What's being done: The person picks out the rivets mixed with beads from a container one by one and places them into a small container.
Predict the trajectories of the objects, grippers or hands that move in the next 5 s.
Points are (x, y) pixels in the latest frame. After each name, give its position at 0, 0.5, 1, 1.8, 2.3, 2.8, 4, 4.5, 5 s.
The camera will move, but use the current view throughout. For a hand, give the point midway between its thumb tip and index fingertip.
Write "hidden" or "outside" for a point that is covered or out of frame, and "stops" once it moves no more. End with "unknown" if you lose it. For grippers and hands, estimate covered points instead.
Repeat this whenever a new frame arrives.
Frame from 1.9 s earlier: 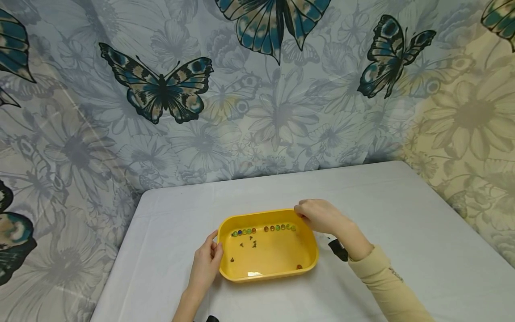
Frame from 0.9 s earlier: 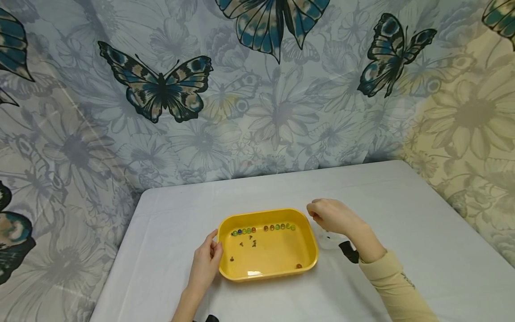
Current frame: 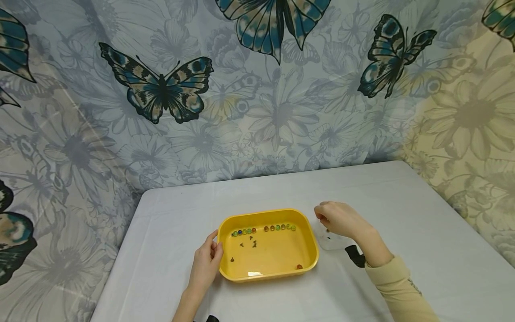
right hand: (331, 221) (336, 223) (338, 224) (334, 222) (331, 219) (325, 218) (306, 217) (298, 219) (290, 220)

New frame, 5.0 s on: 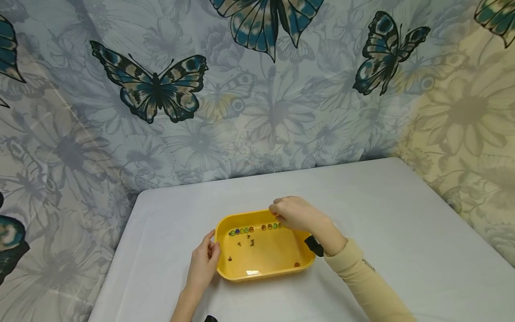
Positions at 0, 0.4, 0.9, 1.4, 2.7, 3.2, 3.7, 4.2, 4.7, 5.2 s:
right hand: (286, 218) (281, 219) (270, 225) (261, 230) (258, 234) (257, 236) (257, 239) stops

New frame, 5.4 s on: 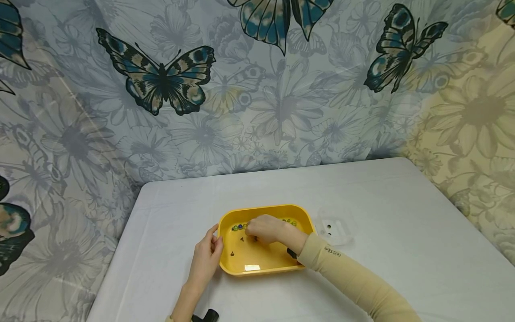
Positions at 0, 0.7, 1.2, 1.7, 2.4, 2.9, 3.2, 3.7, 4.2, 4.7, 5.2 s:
right hand: (261, 238) (261, 238) (262, 234) (263, 231) (265, 227) (271, 226) (273, 225) (278, 225) (284, 222) (289, 222) (295, 220)

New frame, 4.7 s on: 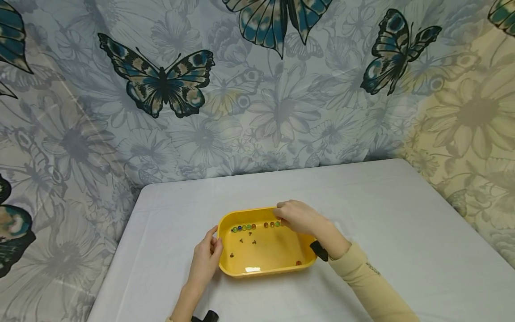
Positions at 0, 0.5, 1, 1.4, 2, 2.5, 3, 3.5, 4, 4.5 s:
right hand: (288, 223) (294, 221) (300, 219) (305, 219) (313, 221) (321, 220) (329, 221) (333, 222) stops

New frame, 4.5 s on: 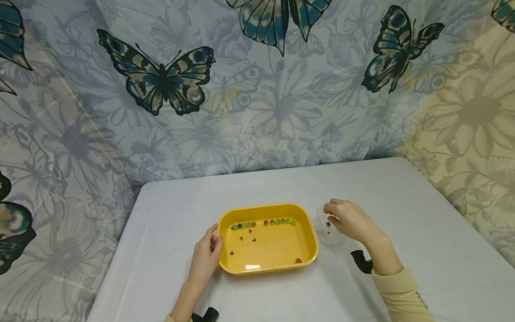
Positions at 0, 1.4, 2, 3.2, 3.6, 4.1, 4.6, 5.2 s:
right hand: (336, 219) (325, 216) (315, 215) (292, 216) (286, 217) (279, 220) (273, 223) (267, 224)

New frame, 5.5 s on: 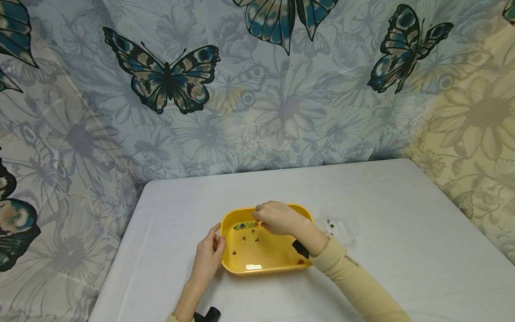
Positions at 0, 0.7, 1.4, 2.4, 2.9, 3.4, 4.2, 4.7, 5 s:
right hand: (267, 226) (262, 227) (261, 230) (261, 236) (261, 238) stops

